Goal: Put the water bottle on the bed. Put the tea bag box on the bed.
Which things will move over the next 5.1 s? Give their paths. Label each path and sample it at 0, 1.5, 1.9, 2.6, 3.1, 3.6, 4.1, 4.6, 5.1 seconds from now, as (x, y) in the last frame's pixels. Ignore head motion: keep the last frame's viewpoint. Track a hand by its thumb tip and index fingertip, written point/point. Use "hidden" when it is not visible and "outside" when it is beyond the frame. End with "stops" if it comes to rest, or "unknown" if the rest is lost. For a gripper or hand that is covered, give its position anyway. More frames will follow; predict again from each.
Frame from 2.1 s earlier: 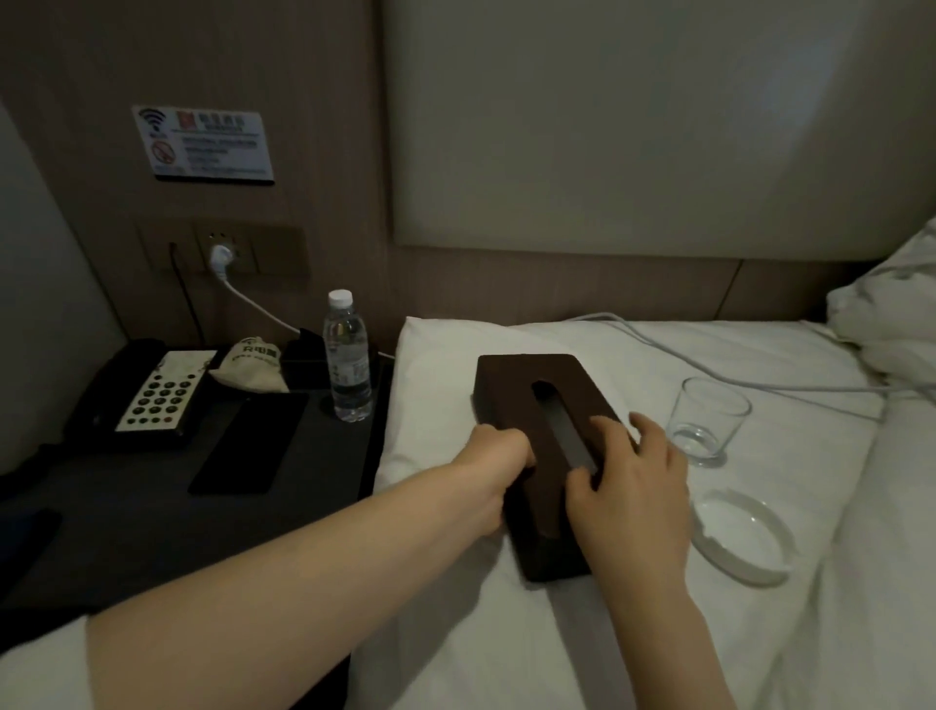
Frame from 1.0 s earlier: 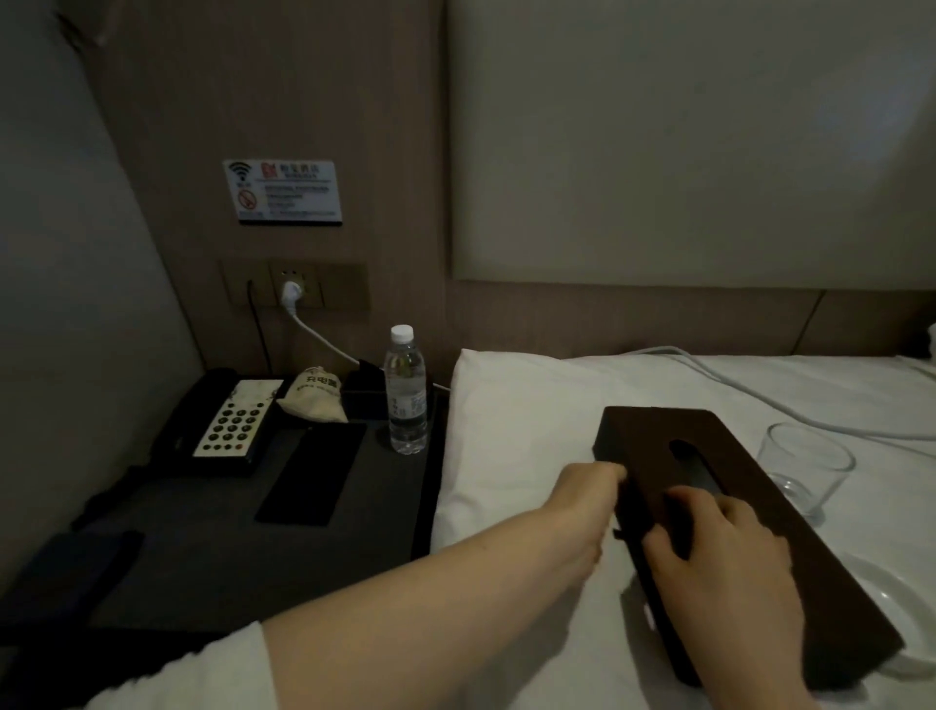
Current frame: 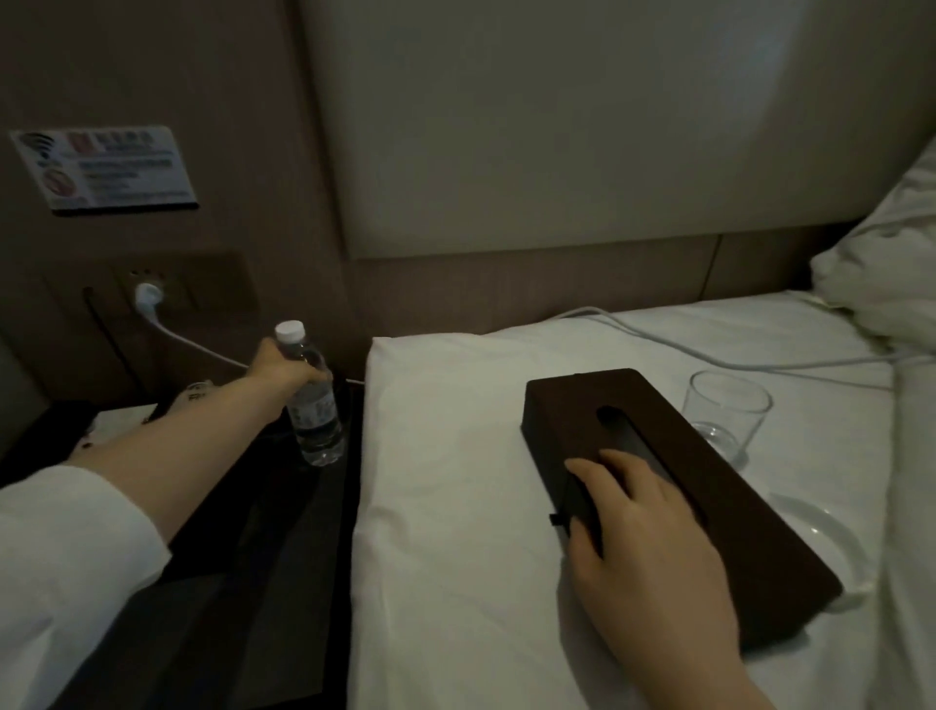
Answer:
clear plastic water bottle: (310, 398) (540, 330) (537, 332) (582, 375) stops
black box of tea bags: (277, 403) (277, 403) (277, 403) (277, 403) (277, 403) (277, 403) (277, 403) (296, 406) (309, 406)
left hand: (327, 378)/(296, 353) (587, 314)/(569, 261) (574, 334)/(557, 274) (558, 354)/(570, 336) (304, 341)/(308, 332) (158, 414)/(169, 410) (194, 451)/(209, 433) (264, 411)/(268, 384) (279, 413)/(278, 399)
right hand: (560, 506)/(560, 435) (449, 575)/(447, 498) (446, 579)/(441, 501) (430, 602)/(440, 527) (435, 588)/(432, 512) (374, 573)/(374, 492) (242, 479)/(249, 424) (276, 476)/(277, 427) (257, 475)/(260, 439)

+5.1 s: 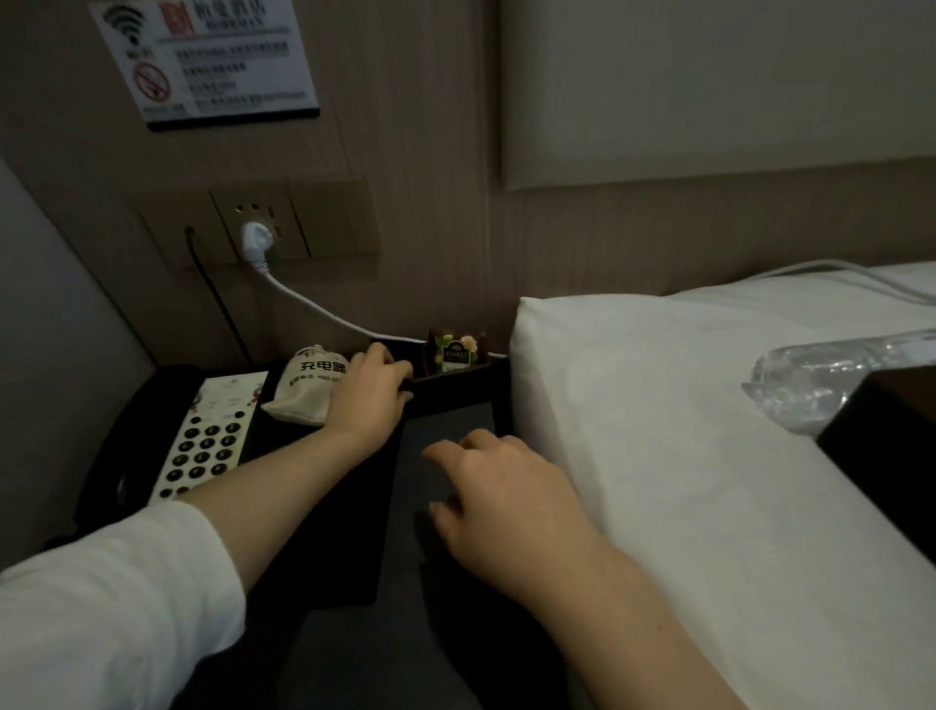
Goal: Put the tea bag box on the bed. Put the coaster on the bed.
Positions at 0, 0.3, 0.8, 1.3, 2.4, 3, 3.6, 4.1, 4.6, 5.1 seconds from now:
black box of tea bags: (443, 382) (438, 379) (636, 356) (700, 365) (686, 384) stops
flat black rectangular coaster: (333, 527) (333, 527) (333, 527) (333, 527) (333, 527) (335, 512) (346, 503) (742, 676) (896, 679) outside
left hand: (409, 390)/(406, 372) (400, 373)/(396, 357) (568, 378)/(579, 359) (652, 401)/(662, 388) (349, 454)/(316, 406) (392, 544)/(302, 463) (397, 578)/(298, 449) (588, 682)/(623, 648) (756, 677)/(773, 655) (689, 635)/(708, 664)
right hand: (424, 486)/(418, 433) (431, 478)/(428, 424) (560, 453)/(556, 399) (684, 417)/(666, 394) (449, 498)/(453, 433) (404, 581)/(428, 522) (389, 525)/(423, 537) (835, 630)/(781, 598) outside (710, 639)/(755, 513)

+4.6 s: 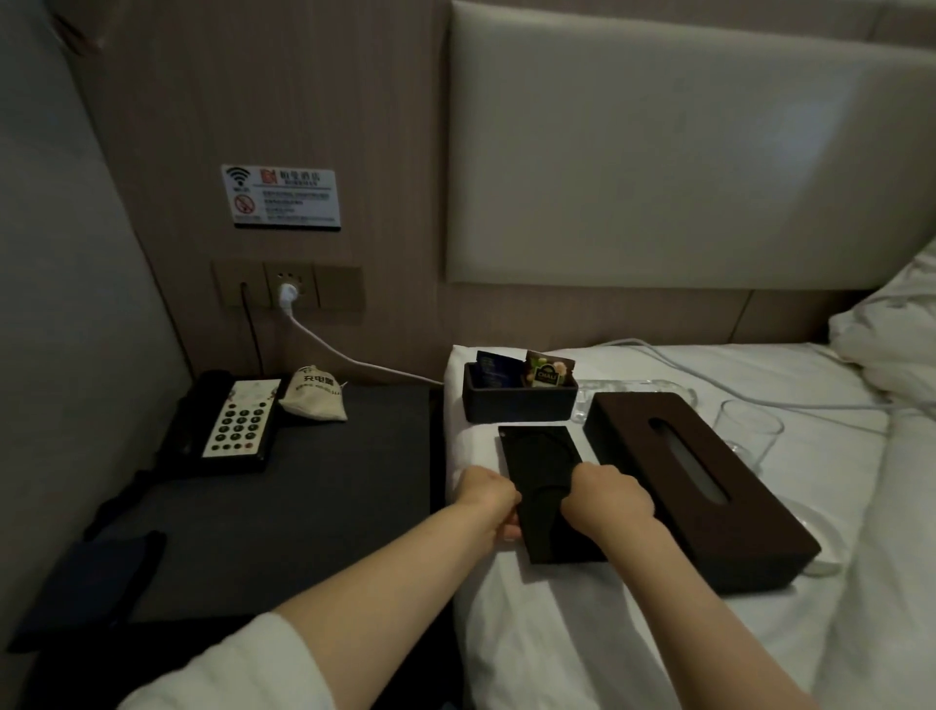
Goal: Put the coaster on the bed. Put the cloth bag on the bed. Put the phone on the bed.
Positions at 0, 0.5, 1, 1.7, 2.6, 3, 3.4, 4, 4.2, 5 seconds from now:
beige drawstring cloth bag: (313, 395) (313, 395) (313, 395) (317, 393) (341, 461) (337, 470) (378, 468) (558, 504) (581, 507) (600, 523)
left hand: (508, 499)/(518, 493) (488, 486)/(497, 502) (314, 442)/(318, 440) (304, 409)/(296, 385) (355, 435)/(321, 440) (337, 443)/(336, 439) (380, 437)/(381, 435) (575, 495)/(581, 506) (567, 492)/(574, 505) (233, 427)/(245, 434)
right hand: (571, 494)/(578, 496) (480, 467)/(508, 431) (357, 502)/(372, 482) (358, 518)/(367, 499) (357, 519)/(368, 492) (368, 497)/(386, 452) (382, 464)/(424, 425) (537, 536)/(573, 449) (559, 538)/(605, 474) (288, 465)/(325, 436)

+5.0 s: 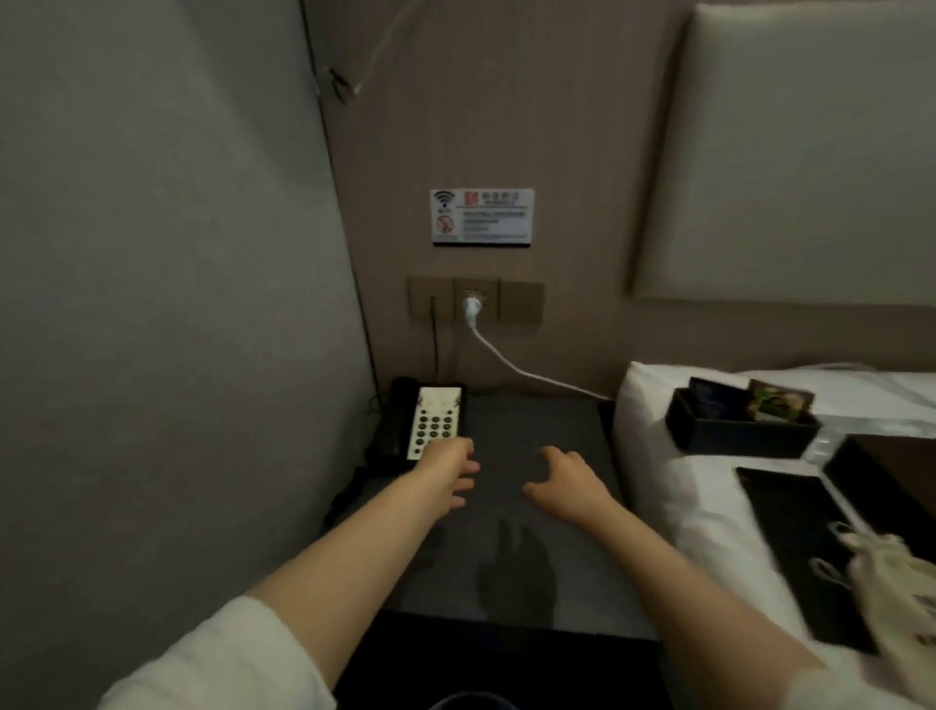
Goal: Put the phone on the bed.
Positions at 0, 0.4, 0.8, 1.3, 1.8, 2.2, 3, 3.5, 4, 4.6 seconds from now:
black telephone with white keypad: (424, 422) (424, 422) (420, 424) (418, 427) (424, 422) (437, 427) (545, 360) (839, 556) outside outside
left hand: (471, 446)/(473, 450) (385, 426)/(376, 438) (386, 421)/(372, 435) (385, 420)/(380, 438) (397, 414)/(379, 431) (416, 416)/(403, 431) (520, 350)/(502, 364) (820, 588)/(787, 582) outside outside
right hand: (519, 486)/(540, 458) (464, 465)/(481, 461) (450, 454)/(448, 453) (450, 450)/(452, 456) (459, 443)/(456, 434) (476, 453)/(468, 449) (614, 406)/(587, 391) outside outside outside

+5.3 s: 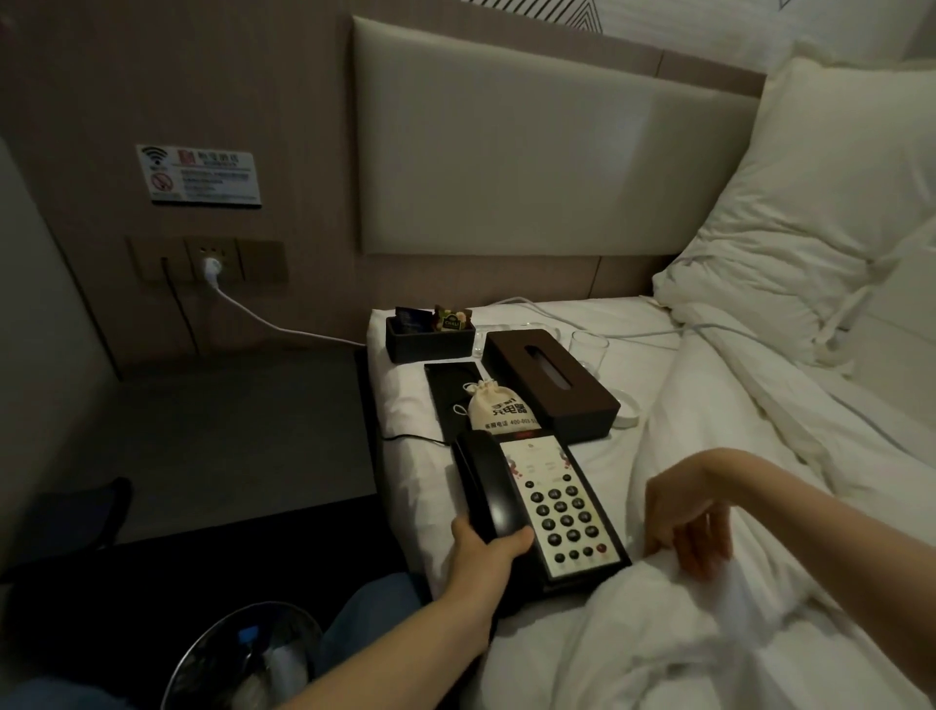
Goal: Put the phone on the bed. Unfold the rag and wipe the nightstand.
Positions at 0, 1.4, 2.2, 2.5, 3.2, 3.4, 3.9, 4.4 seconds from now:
black telephone with white keypad: (541, 508) (461, 465) stops
dark gray and purple rag: (70, 524) (67, 520) (162, 477) (197, 451) (201, 436) (195, 440) (185, 514) (162, 516)
left hand: (531, 531)/(490, 512) (113, 513)/(116, 510) (150, 436)/(148, 439) (178, 414)/(178, 409) (86, 412)/(93, 407) (73, 423)/(81, 415) (105, 478)/(101, 448) (124, 517)/(107, 485)
right hand: (658, 548)/(674, 561) (181, 481)/(152, 482) (187, 437)/(189, 422) (180, 422)/(176, 417) (260, 409)/(248, 397) (248, 410)/(238, 398) (251, 456)/(257, 429) (202, 505)/(203, 467)

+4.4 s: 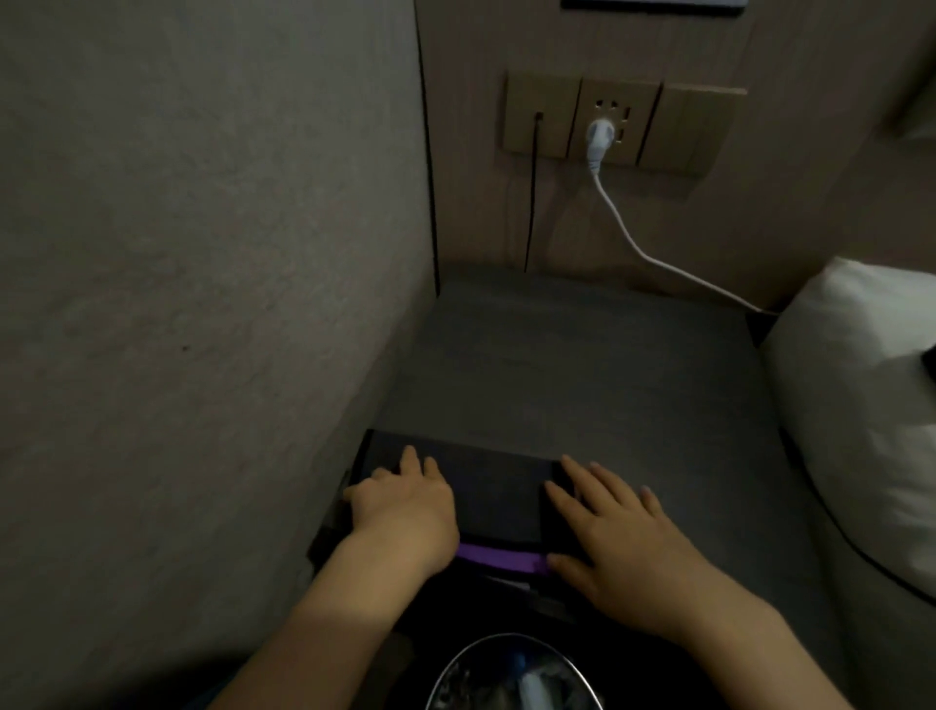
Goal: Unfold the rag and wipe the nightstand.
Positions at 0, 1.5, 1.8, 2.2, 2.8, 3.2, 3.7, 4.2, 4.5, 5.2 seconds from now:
dark gray and purple rag: (471, 501) (516, 297) (517, 300) (514, 304) (531, 432) (550, 536) (558, 484) (596, 344) (610, 305) (639, 396)
left hand: (444, 514)/(427, 446) (514, 312)/(504, 277) (496, 300)/(484, 267) (510, 329)/(503, 299) (535, 483)/(529, 428) (557, 625)/(549, 545) (557, 545)/(572, 491) (603, 377)/(607, 344) (613, 336)/(616, 307) (652, 444)/(653, 406)
right hand: (543, 551)/(541, 471) (520, 319)/(546, 294) (524, 324)/(551, 298) (520, 340)/(546, 310) (543, 496)/(580, 438) (568, 620)/(606, 538) (566, 530)/(583, 473) (602, 369)/(612, 339) (610, 332)/(623, 305) (645, 439)/(660, 400)

